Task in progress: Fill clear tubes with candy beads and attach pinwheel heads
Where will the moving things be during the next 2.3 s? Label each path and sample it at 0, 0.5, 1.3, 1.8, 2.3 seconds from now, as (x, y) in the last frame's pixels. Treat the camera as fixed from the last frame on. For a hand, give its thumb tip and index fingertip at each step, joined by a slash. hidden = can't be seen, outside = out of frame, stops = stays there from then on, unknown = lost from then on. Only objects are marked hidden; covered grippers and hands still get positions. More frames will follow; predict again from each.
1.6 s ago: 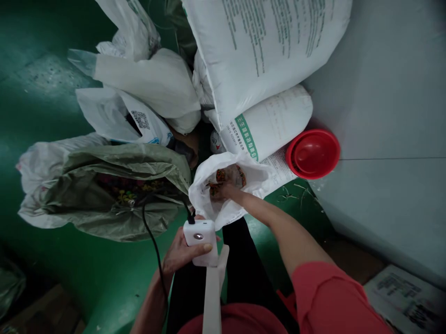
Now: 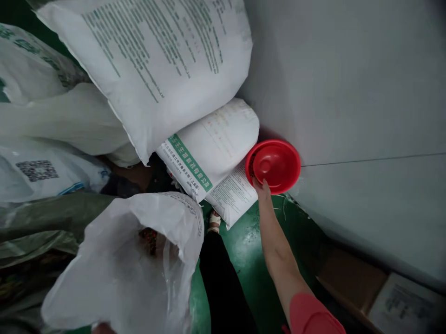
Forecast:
white sack of candy beads: hidden (143, 280) (115, 302) (109, 298) (135, 296)
red plastic bowl: (276, 165) (277, 165) (159, 235) (166, 237) (180, 241)
right hand: (261, 168)/(258, 169) (264, 174)/(262, 175) (168, 249)/(167, 226) (165, 233)/(166, 225) (181, 238)/(179, 233)

